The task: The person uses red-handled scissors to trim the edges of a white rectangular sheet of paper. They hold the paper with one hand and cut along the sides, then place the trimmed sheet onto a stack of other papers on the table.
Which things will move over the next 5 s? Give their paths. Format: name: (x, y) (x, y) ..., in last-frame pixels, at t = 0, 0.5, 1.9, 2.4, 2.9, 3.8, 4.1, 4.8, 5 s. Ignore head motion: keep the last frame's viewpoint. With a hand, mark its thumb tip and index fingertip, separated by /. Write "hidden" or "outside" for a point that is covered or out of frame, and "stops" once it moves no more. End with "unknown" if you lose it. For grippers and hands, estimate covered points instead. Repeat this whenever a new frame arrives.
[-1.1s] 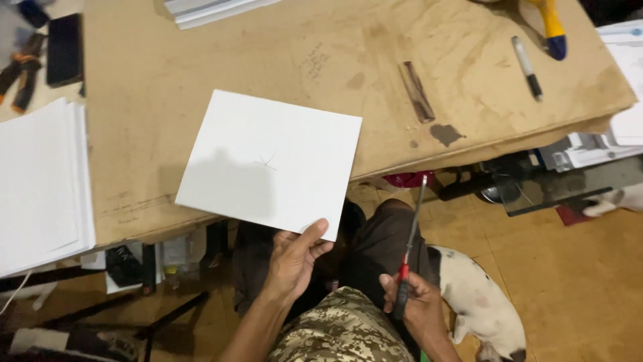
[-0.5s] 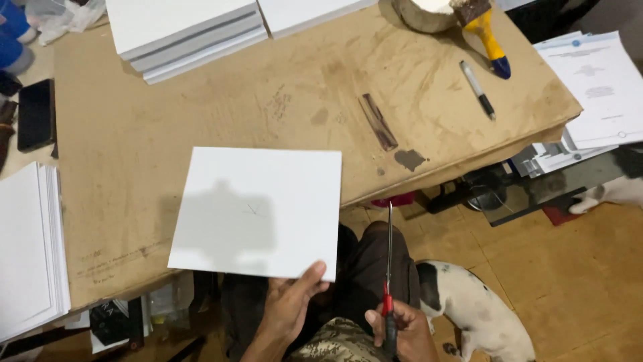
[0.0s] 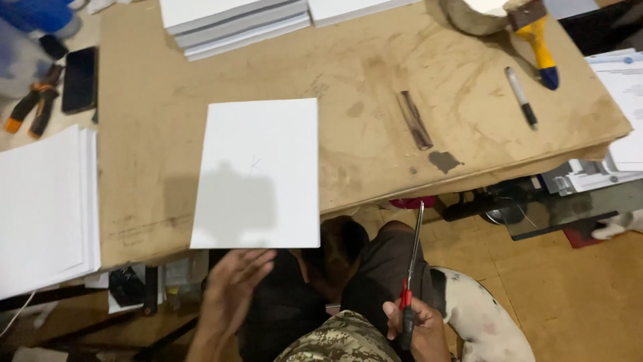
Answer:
white paper sheet marked K: (258, 171) (304, 189) (307, 189) (305, 187) (305, 189) (309, 191) (311, 196) (311, 188) (310, 188)
red-handled scissors: (407, 287) (403, 302) (381, 303) (385, 310) (399, 304) (377, 290) stops
left hand: (237, 259)/(250, 253) (351, 256)/(348, 257) (364, 250)/(354, 237) (339, 245)/(332, 232) (333, 249)/(325, 233) (338, 248)/(327, 228) (338, 251)/(330, 234) (340, 250)/(334, 247) (337, 251)/(336, 252)
right hand: (384, 304)/(393, 318) (381, 328)/(394, 339) (365, 326)/(380, 340) (381, 335)/(389, 349) (396, 328)/(395, 351) (397, 324)/(381, 312) (363, 304)/(371, 319) (359, 308)/(370, 326) (360, 316)/(369, 331)

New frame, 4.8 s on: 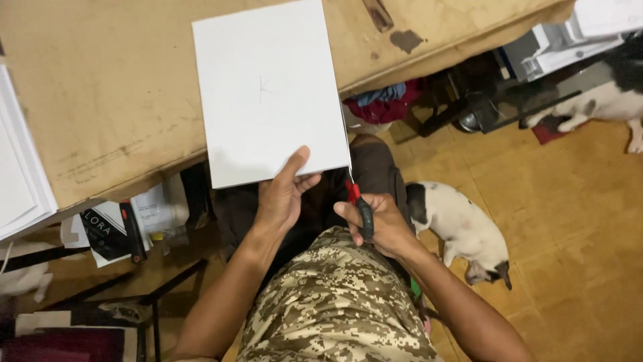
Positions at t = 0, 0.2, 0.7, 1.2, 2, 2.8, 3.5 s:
white paper sheet marked K: (269, 93) (269, 94) (269, 122) (271, 127) (281, 138) (282, 158) (279, 170)
red-handled scissors: (352, 184) (351, 187) (356, 199) (355, 199) (357, 193) (355, 189) (354, 188)
left hand: (307, 149)/(303, 150) (306, 153)/(306, 157) (305, 195)/(309, 195) (312, 196)/(312, 194) (313, 209)/(321, 209) (305, 226)/(307, 225) (296, 233)/(298, 238)
right hand: (336, 208)/(349, 221) (338, 214)/(349, 227) (342, 228)/(349, 234) (336, 220)/(335, 222) (340, 219)/(337, 221) (336, 212)/(334, 214) (334, 210)/(332, 212)

